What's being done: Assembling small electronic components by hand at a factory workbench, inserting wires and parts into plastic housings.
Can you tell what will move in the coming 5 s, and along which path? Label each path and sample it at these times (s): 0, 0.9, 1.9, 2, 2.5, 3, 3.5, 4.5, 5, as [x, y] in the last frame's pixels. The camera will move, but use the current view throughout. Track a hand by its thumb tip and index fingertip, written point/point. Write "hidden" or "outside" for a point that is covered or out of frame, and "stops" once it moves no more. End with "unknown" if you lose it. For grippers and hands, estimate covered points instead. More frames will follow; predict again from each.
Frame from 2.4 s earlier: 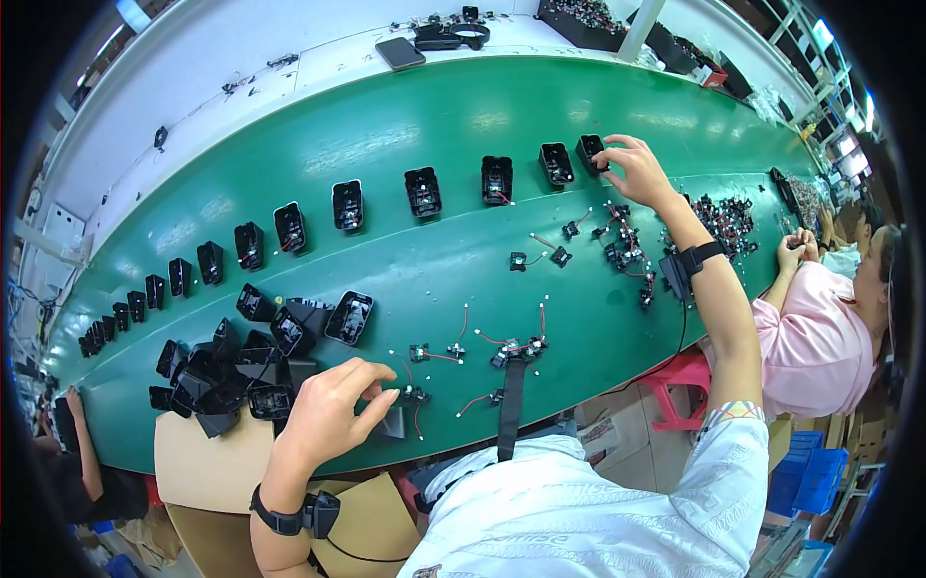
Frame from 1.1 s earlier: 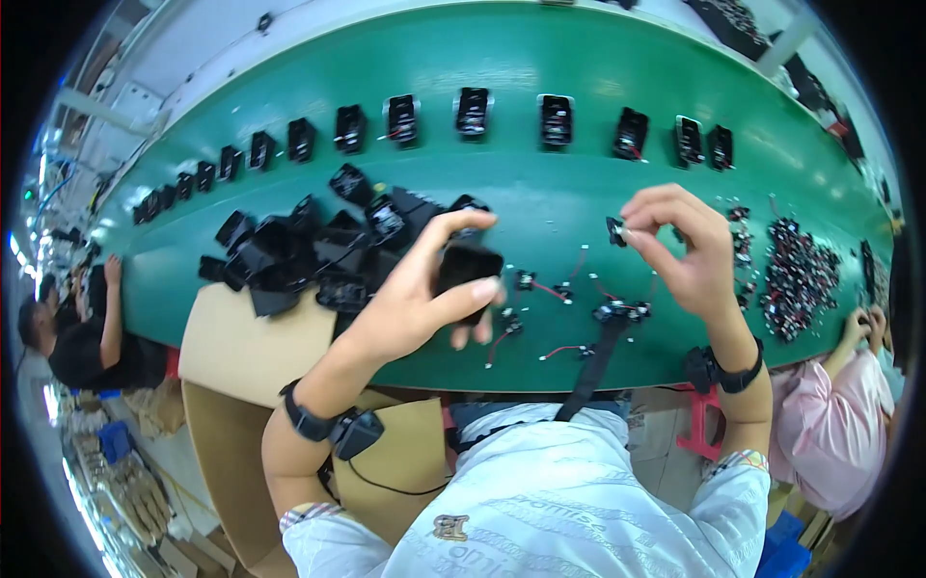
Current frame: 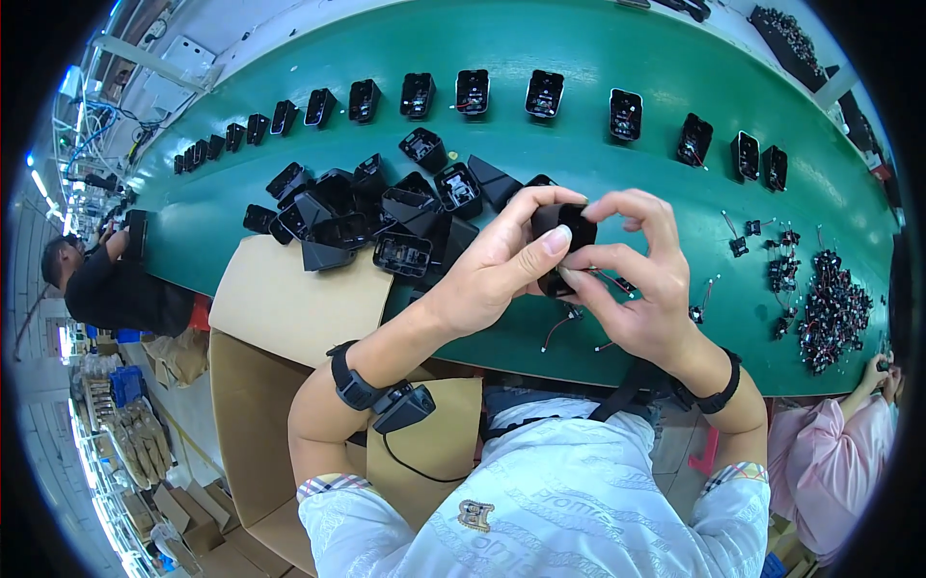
black plastic housing: [564, 243] [556, 232] [667, 219] [680, 222] [815, 190] [805, 182] [794, 173] stops
black plastic housing: [541, 184] [541, 184] [541, 184] [541, 184] [541, 184] [553, 230] [553, 236] [586, 268] [561, 246]
small circuit board with red wire: [738, 246] [738, 246] [738, 246] [738, 246] [738, 246] [738, 246] [738, 246] [650, 254] [601, 253]
left hand: [561, 225]/[578, 196] [556, 217]/[569, 185] [557, 251]/[551, 225] [555, 253]/[553, 225] [518, 262]/[536, 206] [524, 271]/[527, 228] [526, 266]/[530, 231] [578, 308]/[594, 234] [563, 293]/[586, 216]
right hand: [581, 275]/[583, 261] [574, 264]/[576, 251] [695, 233]/[662, 223] [700, 238]/[668, 225] [803, 209]/[808, 195] [793, 204]/[800, 187] [771, 226]/[776, 213] [655, 271]/[661, 255] [619, 269]/[614, 255]

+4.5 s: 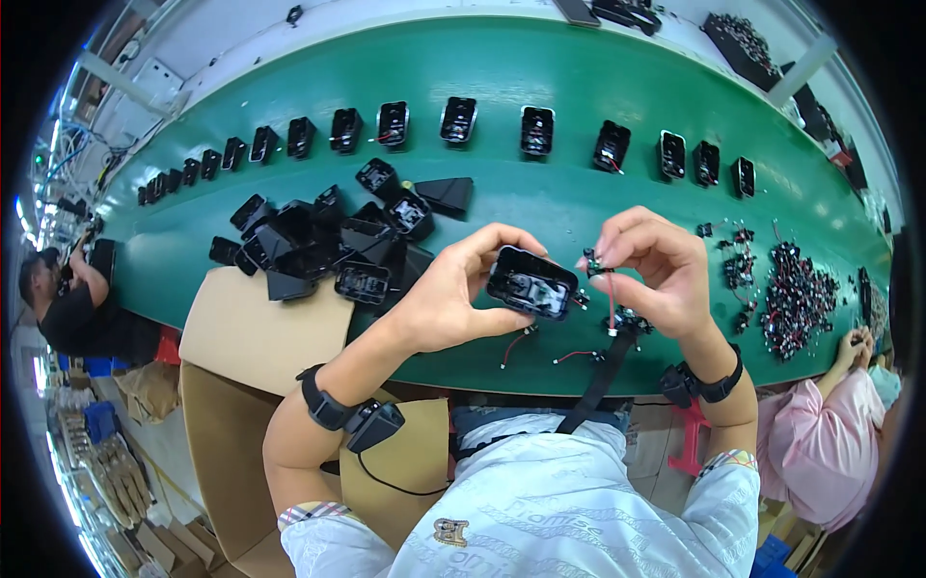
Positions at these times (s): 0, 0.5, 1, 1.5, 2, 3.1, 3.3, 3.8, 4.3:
black plastic housing: [531, 283] [508, 264] [515, 273] [518, 280] [519, 281] [511, 261] [515, 259] [512, 259] [511, 250]
small circuit board with red wire: [596, 266] [542, 268] [553, 264] [533, 288] [537, 292] [522, 277] [523, 275] [526, 277] [531, 263]
left hand: [531, 323]/[542, 251] [512, 309]/[531, 235] [507, 320]/[535, 244] [511, 325]/[537, 256] [503, 315]/[542, 260] [494, 268]/[532, 234] [497, 256]/[537, 237] [482, 256]/[533, 233] [501, 244]/[522, 225]
right hand: [603, 281]/[607, 266] [565, 282]/[557, 270] [571, 266]/[579, 256] [533, 295]/[549, 278] [545, 304]/[553, 293] [521, 287]/[530, 284] [524, 285]/[533, 283] [527, 290]/[538, 286] [549, 306]/[538, 271]

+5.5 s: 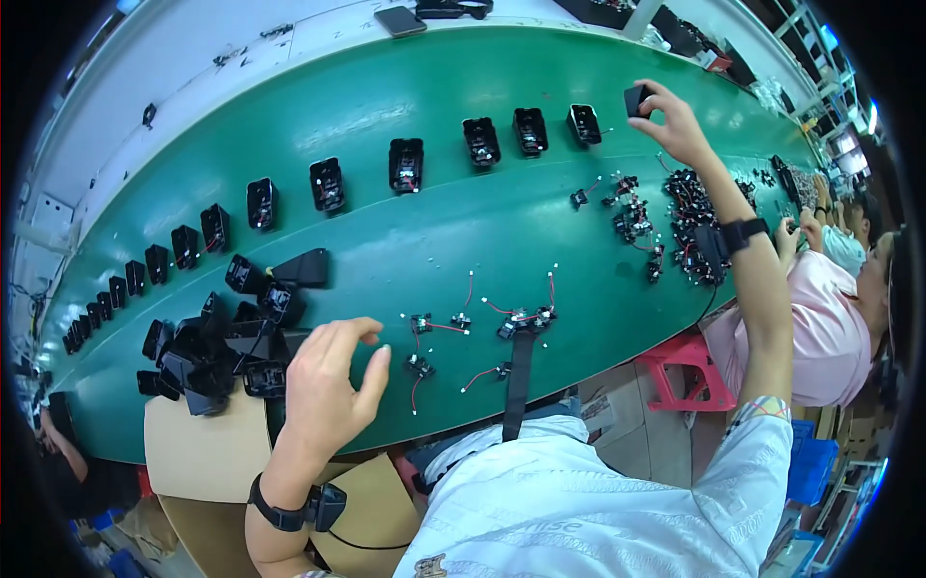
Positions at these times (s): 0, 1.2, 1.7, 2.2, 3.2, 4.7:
black plastic housing: [638, 101] [612, 126] [598, 134] stops
black plastic housing: [302, 267] [302, 267] [307, 274] [332, 286] [372, 299] [335, 276]
small circuit board with red wire: [579, 198] [579, 198] [579, 198] [533, 214] [467, 233] [336, 276]
left hand: [381, 354]/[372, 332] [326, 317]/[310, 264] [303, 310]/[282, 255] [325, 308]/[315, 292] [383, 324]/[359, 283] [369, 311]/[321, 232]
right hand: [635, 119]/[646, 113] [617, 146]/[601, 99] [631, 138]/[615, 104] [534, 221]/[535, 205] [480, 231]/[474, 227] [372, 262]/[366, 250]

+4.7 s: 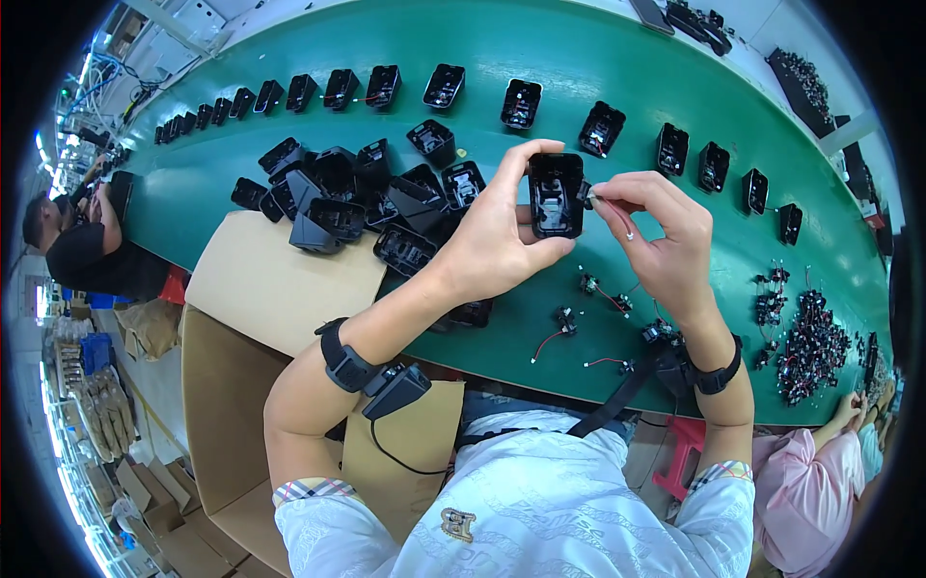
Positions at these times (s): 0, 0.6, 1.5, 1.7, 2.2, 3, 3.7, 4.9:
black plastic housing: [556, 194] [564, 200] [563, 209] [555, 209] [564, 223] [560, 230] [562, 233] [565, 213]
small circuit board with red wire: [590, 197] [596, 209] [575, 242] [596, 232] [583, 222] [559, 238] [578, 249] [584, 215]
left hand: [570, 245]/[559, 146] [582, 258]/[548, 160] [566, 255]/[549, 166] [566, 259]/[544, 165] [574, 275]/[554, 181] [571, 283]/[554, 187] [574, 320]/[559, 184] [566, 219]/[564, 190]
right hand: [601, 204]/[605, 191] [606, 218]/[611, 206] [591, 243]/[589, 237] [611, 237]/[612, 221] [591, 237]/[595, 222] [564, 244]/[582, 243] [593, 258]/[595, 244] [596, 248]/[587, 241]

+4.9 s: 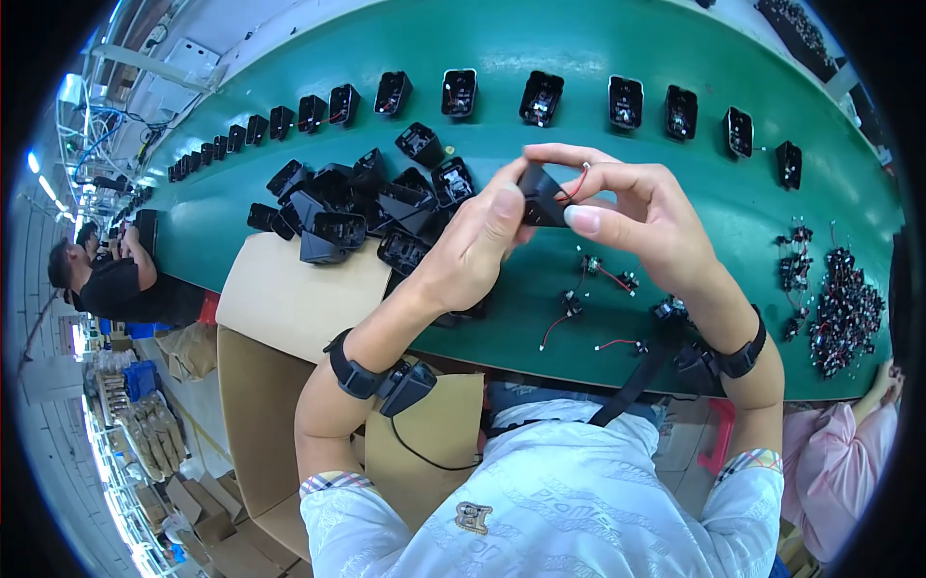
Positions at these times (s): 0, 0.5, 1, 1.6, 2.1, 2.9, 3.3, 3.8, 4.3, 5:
black plastic housing: [543, 197] [578, 207] [825, 171] [798, 164] stops
black plastic housing: [472, 308] [472, 308] [472, 308] [472, 308] [472, 308] [482, 293] [492, 297] [532, 263] [570, 215] [564, 200]
small circuit board with wire: [627, 280] [627, 280] [627, 280] [627, 280] [629, 279] [624, 232] [620, 225] [608, 228] [644, 205] [588, 216]
left hand: [531, 203]/[547, 172] [553, 208]/[541, 152] [547, 259]/[558, 186] [568, 348]/[601, 309] outside/[608, 571] [490, 346]/[510, 312] [476, 319]/[499, 274] [513, 295]/[545, 251] [577, 269]/[597, 196] [562, 241]/[558, 137]
right hand: [574, 227]/[568, 222] [619, 222]/[609, 217] [815, 193]/[817, 180] [832, 191]/[828, 156] [634, 294]/[633, 273] [659, 243]/[635, 205] [639, 236]/[634, 214] [617, 234]/[609, 219] [652, 203]/[648, 202] [602, 215]/[606, 202]

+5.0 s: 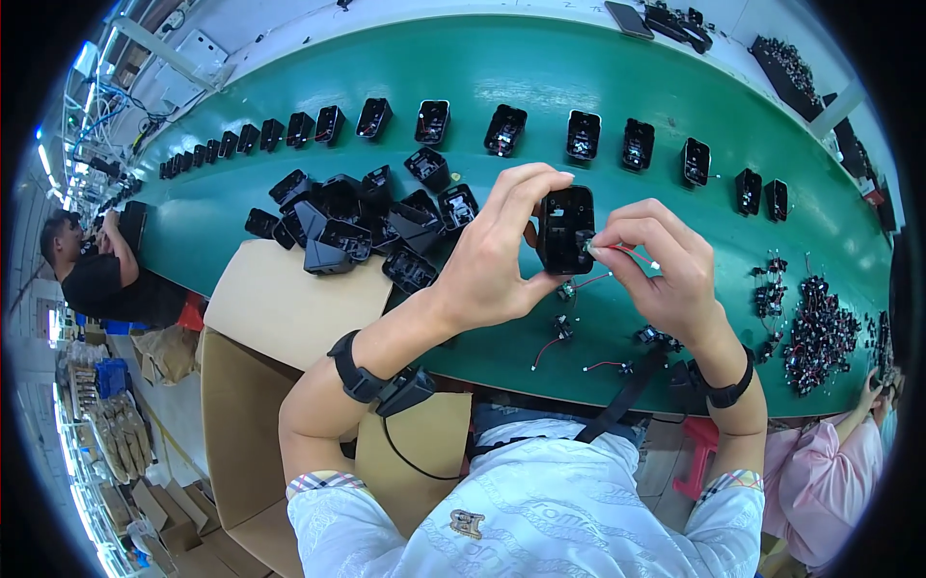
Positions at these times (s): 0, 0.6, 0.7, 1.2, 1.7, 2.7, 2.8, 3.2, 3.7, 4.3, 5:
black plastic housing: [567, 230] [557, 223] [557, 222] [550, 243] [530, 224] [532, 252] [540, 253] [745, 183] [795, 213] [796, 209] [799, 219]
small circuit board with wire: [587, 246] [569, 207] [568, 205] [576, 225] [549, 252] [524, 268] [526, 270] hidden hidden hidden hidden
left hand: [561, 267]/[568, 174] [555, 259]/[560, 166] [555, 259]/[559, 166] [550, 284]/[565, 182] [464, 162]/[553, 217] [464, 184]/[553, 217] [467, 185]/[560, 223] [529, 271]/[537, 238] [530, 271]/[542, 239] [535, 275]/[548, 246] [413, 337]/[439, 312]
right hand: [600, 245]/[606, 234] [582, 212]/[588, 200] [582, 211]/[587, 199] [591, 233]/[594, 217] [571, 250]/[578, 237] [543, 302]/[550, 264] [542, 308]/[549, 268] [724, 226]/[734, 203] [787, 233]/[795, 217] [796, 233]/[797, 216] [628, 288]/[623, 269]

